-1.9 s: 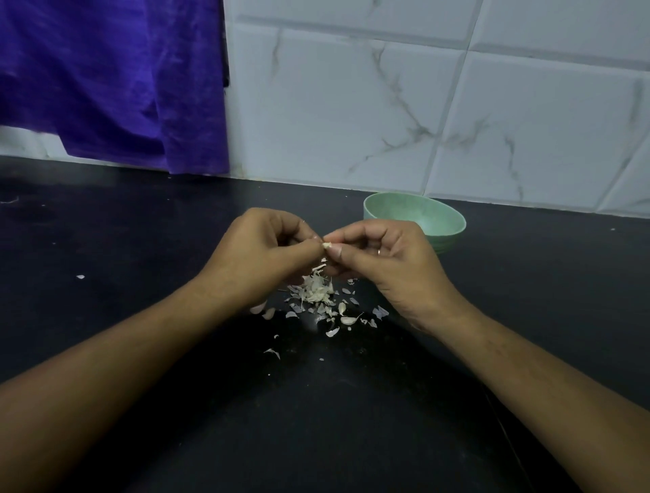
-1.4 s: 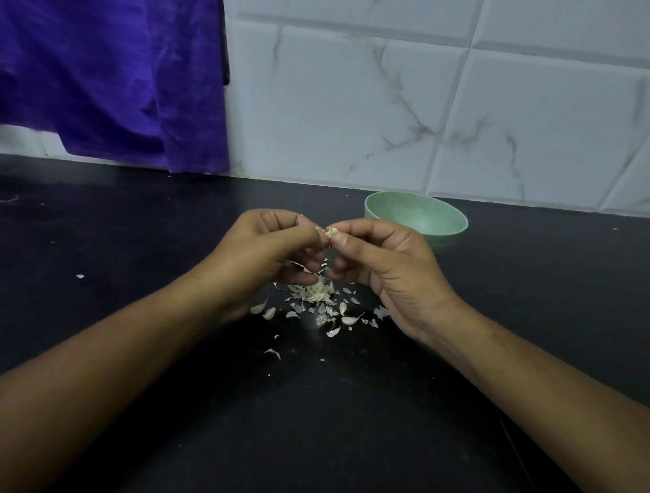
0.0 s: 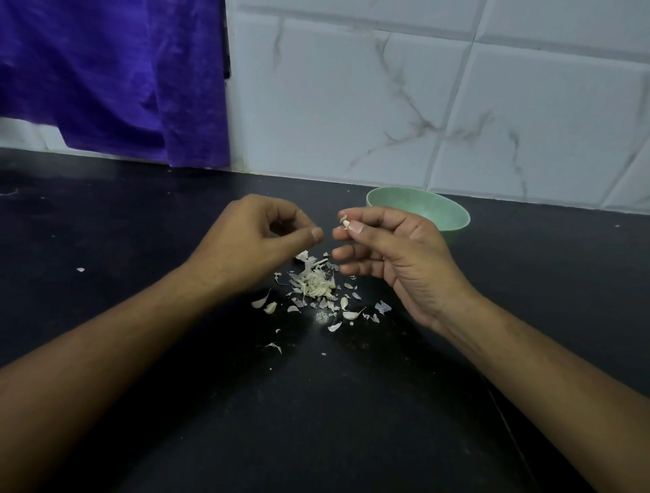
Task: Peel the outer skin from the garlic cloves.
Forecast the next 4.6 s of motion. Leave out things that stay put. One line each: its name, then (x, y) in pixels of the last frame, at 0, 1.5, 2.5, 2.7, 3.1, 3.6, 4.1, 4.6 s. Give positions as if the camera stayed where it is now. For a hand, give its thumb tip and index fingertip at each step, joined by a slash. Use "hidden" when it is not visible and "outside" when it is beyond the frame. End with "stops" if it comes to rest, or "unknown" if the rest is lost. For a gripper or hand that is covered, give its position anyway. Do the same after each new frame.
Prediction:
small garlic clove: (346, 224) (337, 238) (334, 232) (330, 233) (329, 234) (332, 236) (332, 233) (335, 231)
left hand: (324, 229)/(317, 239) (329, 241)/(329, 244) (328, 234)/(325, 240) stops
right hand: (351, 230)/(343, 220) (338, 252)/(336, 236) (338, 244)/(334, 234) (337, 244)/(332, 236) (333, 245)/(327, 236) (340, 242)/(336, 236) stops

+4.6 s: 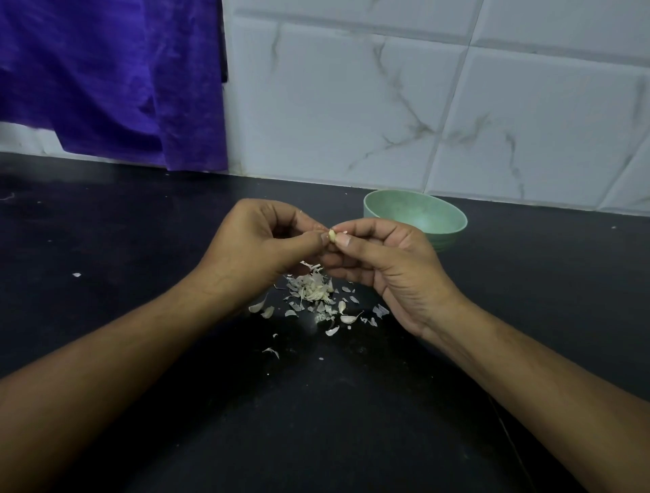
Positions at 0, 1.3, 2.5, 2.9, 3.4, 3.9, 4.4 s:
curved garlic clove: (348, 319) (348, 319) (348, 319) (348, 319) (347, 320) (341, 253) (341, 257)
left hand: (324, 239)/(326, 242) (333, 248)/(329, 244) (323, 243)/(307, 261) (294, 240)/(318, 251) (306, 255)/(325, 265) (340, 253)/(339, 258) (343, 262)/(333, 269)
right hand: (339, 243)/(335, 236) (340, 241)/(342, 237) (421, 200)/(415, 190) (373, 220)/(371, 225) (348, 326)/(345, 317) (347, 260)/(345, 259) (342, 260)/(341, 252)

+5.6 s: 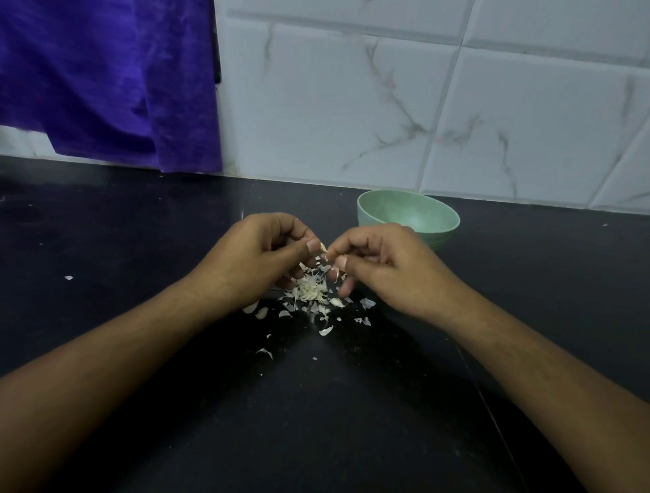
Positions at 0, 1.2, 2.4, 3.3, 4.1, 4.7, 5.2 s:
left hand: (315, 244)/(315, 252) (315, 251)/(312, 266) (322, 253)/(316, 264) (314, 244)/(303, 231) (319, 239)/(319, 251) (315, 266)/(304, 257) (312, 247)/(311, 257)
right hand: (340, 260)/(330, 262) (326, 252)/(322, 251) (331, 250)/(334, 245) (333, 246)/(335, 246) (372, 203)/(363, 200) (415, 186)/(408, 182) (322, 304)/(321, 278)

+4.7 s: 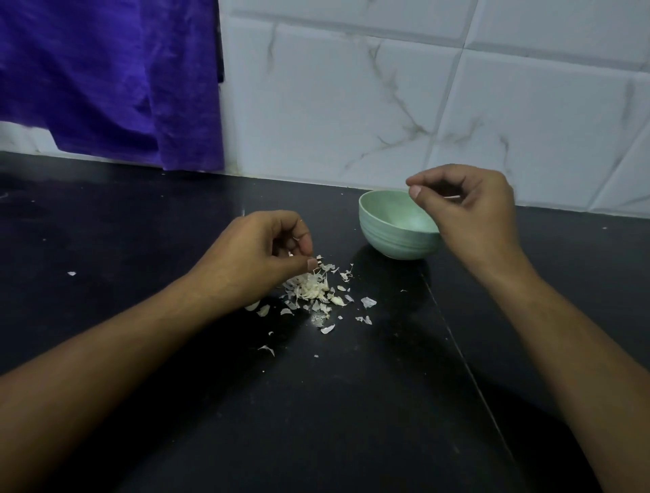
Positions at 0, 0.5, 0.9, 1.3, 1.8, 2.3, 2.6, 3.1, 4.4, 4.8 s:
thin garlic clove with ragged skin: hidden hidden (318, 286) (329, 269) (327, 257) (314, 247) (324, 255) (328, 242) (325, 239) (329, 235)
left hand: (316, 265)/(305, 256) (313, 246)/(312, 256) (305, 247)/(304, 253) (312, 254)/(309, 261) (320, 264)/(319, 263) (311, 250)/(306, 252) (320, 256)/(316, 263) (319, 248)/(320, 254) (317, 243)/(316, 253) (322, 236)/(306, 252)
right hand: (416, 187)/(409, 182) (323, 302)/(322, 277) (323, 285)/(324, 288) (334, 274)/(327, 264) (326, 263)/(333, 261) (343, 255)/(333, 251) (327, 265)/(327, 255) (334, 251)/(328, 243) (334, 236)/(326, 232) (335, 247)/(335, 237)

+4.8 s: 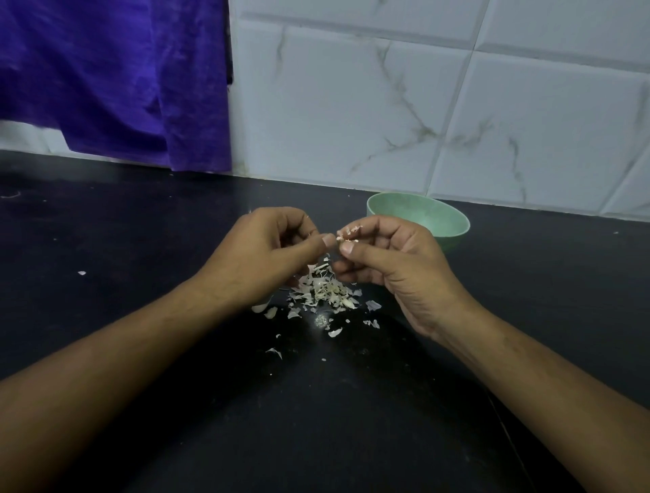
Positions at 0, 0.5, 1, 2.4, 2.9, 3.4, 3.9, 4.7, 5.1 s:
thin garlic clove with ragged skin: (338, 238) (335, 248) (333, 257) (336, 238) (323, 232) stops
left hand: (331, 238)/(314, 255) (335, 248)/(330, 254) (321, 259)/(320, 269) (327, 240)/(326, 243) (320, 233)/(317, 238) (319, 231)/(315, 237) stops
right hand: (344, 250)/(343, 239) (338, 254)/(343, 252) (336, 262)/(329, 259) (342, 247)/(340, 240) (347, 249)/(348, 242) (350, 240)/(346, 243) (344, 256)/(356, 254) (346, 248)/(343, 244) (349, 250)/(336, 230)

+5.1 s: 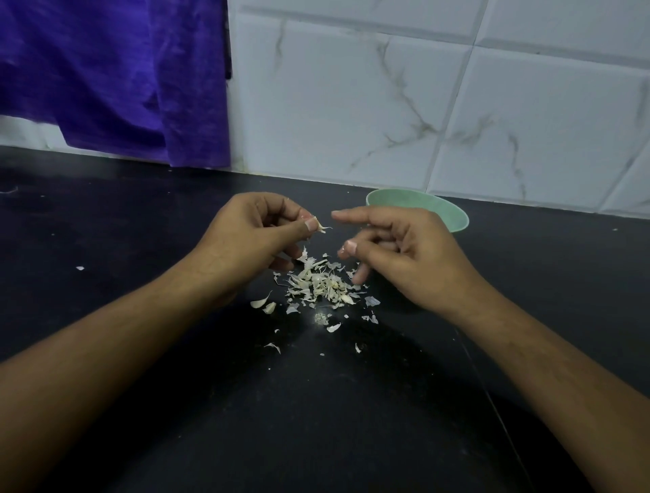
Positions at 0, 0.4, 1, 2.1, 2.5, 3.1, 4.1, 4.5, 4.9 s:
thin garlic clove with ragged skin: (319, 225) (333, 235) (333, 233) (357, 226) (366, 223) (363, 227) hidden hidden hidden
left hand: (315, 223)/(311, 229) (332, 239)/(323, 241) (318, 230)/(322, 238) (327, 224)/(297, 250) (331, 238)/(319, 246) (322, 231)/(326, 228) (333, 243)/(358, 199) (346, 261)/(362, 225) (345, 267)/(362, 215)
right hand: (348, 246)/(335, 225) (335, 257)/(333, 225) (352, 232)/(341, 227) (359, 225)/(354, 222) (356, 231)/(356, 224) (354, 232)/(349, 236) (365, 221)/(349, 229) stops

